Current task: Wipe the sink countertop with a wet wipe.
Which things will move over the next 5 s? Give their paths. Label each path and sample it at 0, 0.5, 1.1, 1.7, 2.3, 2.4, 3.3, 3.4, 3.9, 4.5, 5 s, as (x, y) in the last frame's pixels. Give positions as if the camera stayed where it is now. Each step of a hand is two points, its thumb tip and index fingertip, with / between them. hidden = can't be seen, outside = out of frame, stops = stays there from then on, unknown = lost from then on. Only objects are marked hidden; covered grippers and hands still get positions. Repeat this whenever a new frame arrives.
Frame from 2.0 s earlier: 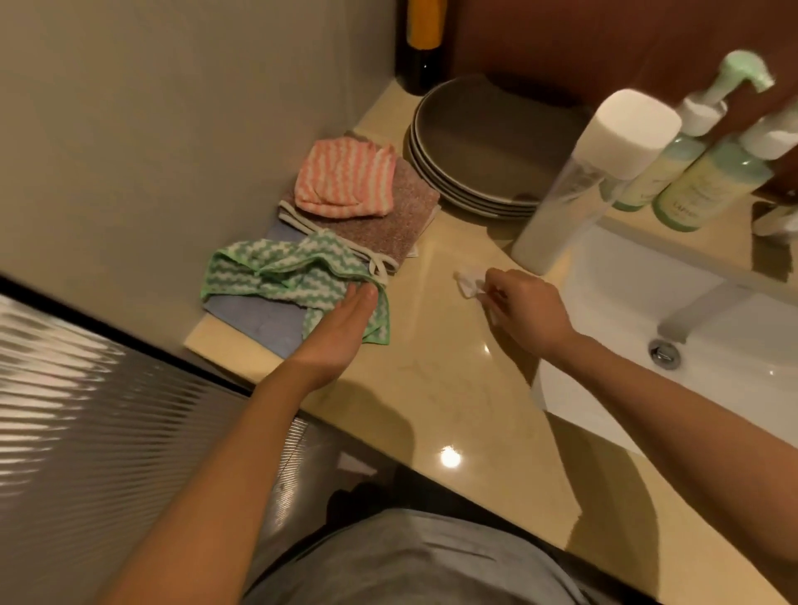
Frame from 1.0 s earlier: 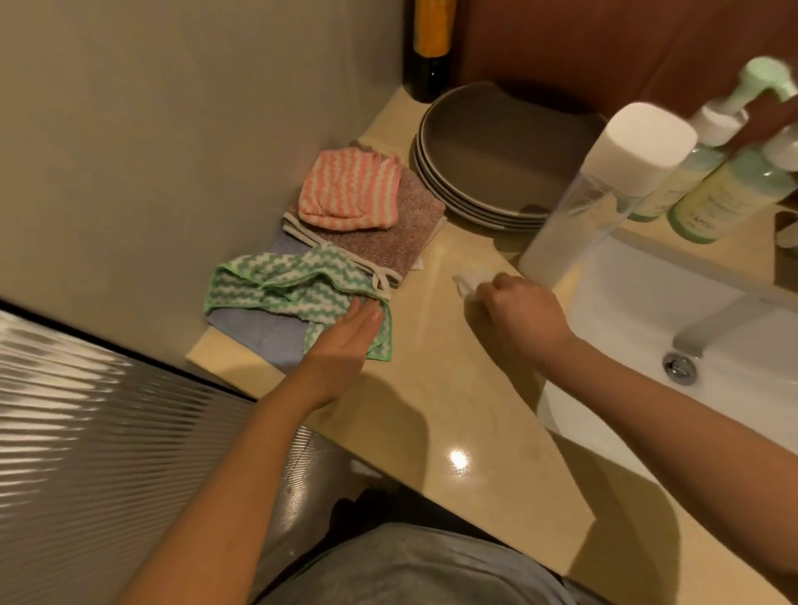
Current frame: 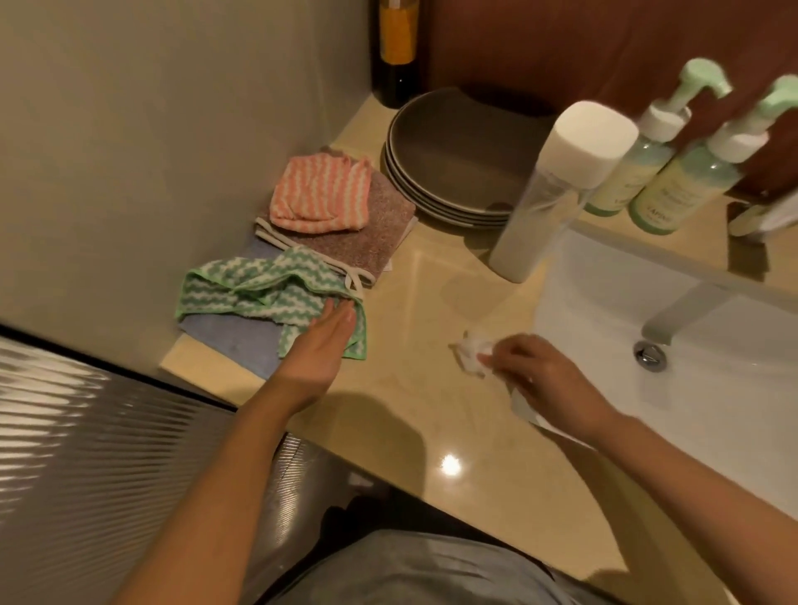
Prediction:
white wet wipe: (475, 354) (434, 364) (485, 315) (433, 497) (383, 342) (350, 374) (252, 400) (228, 381) (227, 365) (542, 482) (417, 410)
left hand: (353, 312)/(352, 297) (351, 312)/(350, 297) (352, 323)/(360, 301) (351, 325)/(356, 299) (291, 319)/(316, 309) (269, 344)/(289, 330) (194, 443)/(193, 417) (189, 450)/(192, 426) (189, 450)/(199, 429) (281, 432)/(300, 431) (374, 404)/(399, 409)
right hand: (493, 370)/(484, 358) (453, 383)/(443, 371) (500, 335)/(493, 324) (460, 500)/(436, 492) (398, 360)/(387, 349) (364, 390)/(353, 378) (280, 405)/(276, 405) (258, 399)/(254, 399) (251, 383)/(248, 383) (540, 520)/(539, 503) (420, 439)/(417, 423)

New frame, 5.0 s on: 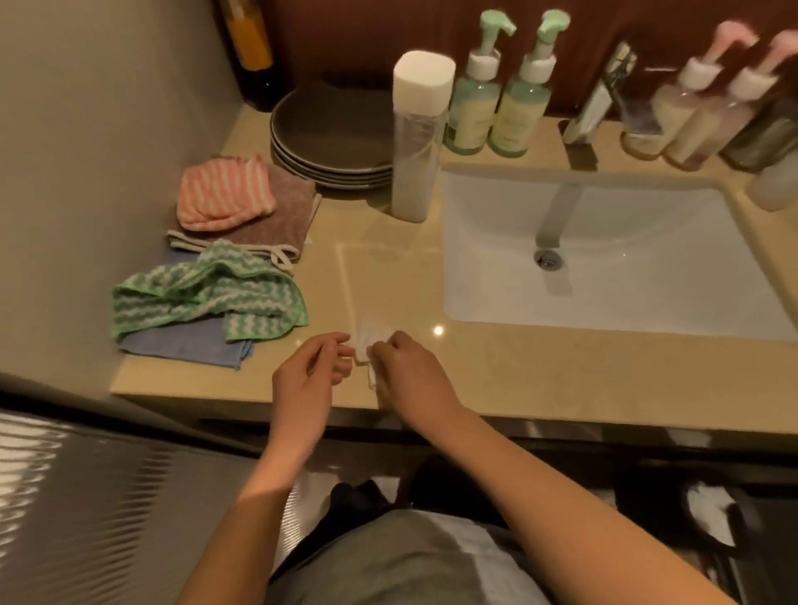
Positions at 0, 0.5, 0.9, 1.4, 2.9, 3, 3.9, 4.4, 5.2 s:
white wet wipe: (370, 343) (511, 324) (408, 335) (402, 299) (308, 259) (306, 275) (472, 332) (460, 377) (551, 328)
left hand: (329, 341)/(351, 337) (389, 322)/(411, 318) (354, 327)/(375, 317) (290, 320)/(289, 309) (266, 282)/(258, 276) (266, 284)/(260, 276) (379, 298)/(383, 284) (467, 299)/(472, 286) (545, 297)/(548, 285)
right hand: (380, 365)/(374, 355) (519, 341)/(515, 331) (422, 352)/(415, 349) (426, 303)/(415, 304) (318, 281)/(314, 273) (318, 300)/(313, 296) (480, 325)/(472, 324) (469, 385)/(457, 373) (561, 335)/(552, 326)

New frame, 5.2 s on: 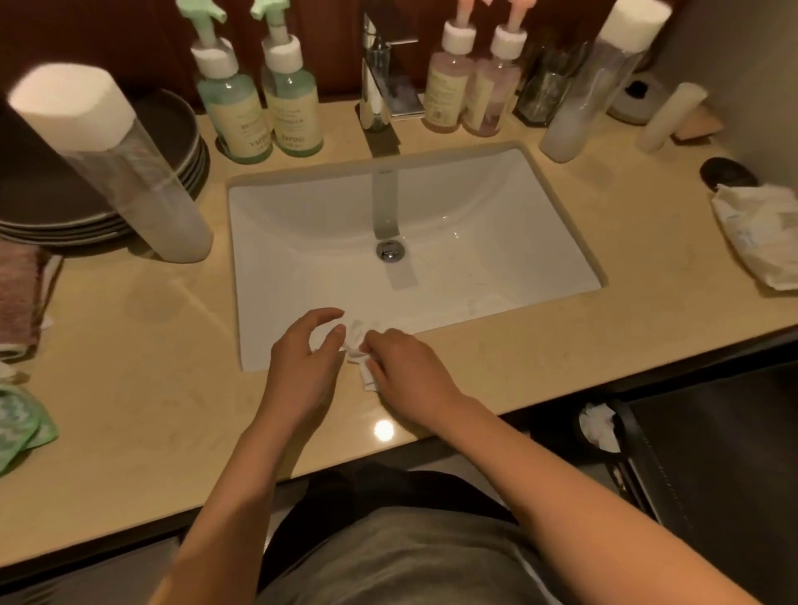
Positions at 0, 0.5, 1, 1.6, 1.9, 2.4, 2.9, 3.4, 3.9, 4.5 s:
white wet wipe: (360, 349) (437, 399) (461, 334) (463, 386) (576, 338) (528, 313) (655, 332) (609, 290) (631, 353) (584, 216)
left hand: (336, 323)/(343, 305) (387, 321)/(397, 309) (377, 335)/(391, 324) (479, 299)/(490, 291) (522, 280)/(529, 272) (533, 274)/(537, 263) (620, 296)/(598, 279) (587, 295)/(597, 287) (584, 286)/(593, 284) (587, 280)/(593, 286)
right hand: (370, 355)/(363, 345) (446, 408)/(434, 396) (467, 340)/(462, 333) (476, 384)/(458, 373) (587, 345)/(572, 336) (537, 319)/(523, 313) (667, 338)/(651, 333) (629, 314)/(612, 295) (655, 358)/(640, 366) (599, 215)/(585, 218)

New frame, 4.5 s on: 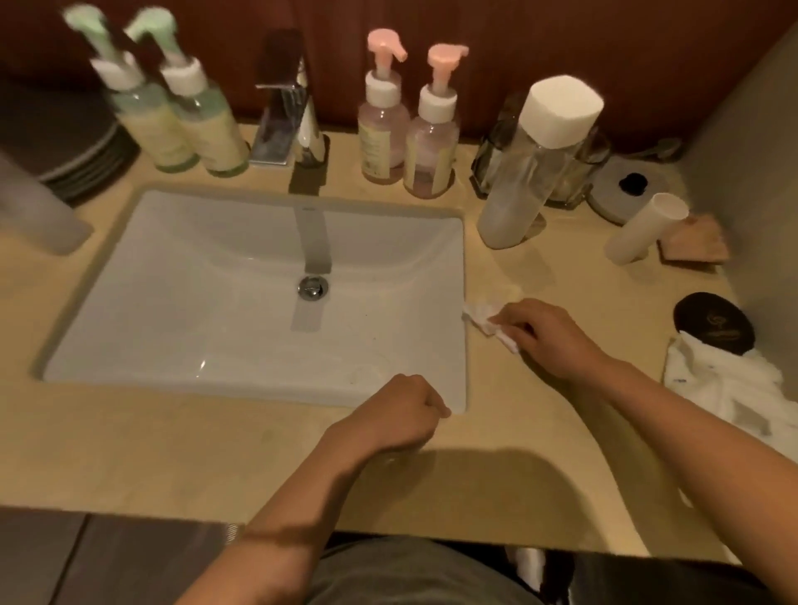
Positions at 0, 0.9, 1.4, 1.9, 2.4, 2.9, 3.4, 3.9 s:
white wet wipe: (490, 321) (571, 474) (588, 319) (565, 416) (569, 497) (578, 515) outside outside
left hand: (427, 403)/(448, 410) (508, 387)/(483, 363) (478, 403)/(457, 360) (500, 420)/(508, 384) (598, 550)/(597, 513) (586, 522)/(583, 489) (644, 598)/outside outside
right hand: (506, 325)/(493, 323) (591, 501)/(574, 485) (596, 349)/(596, 321) (564, 453)/(561, 423) (572, 541)/(563, 512) (565, 551)/(575, 531) outside outside

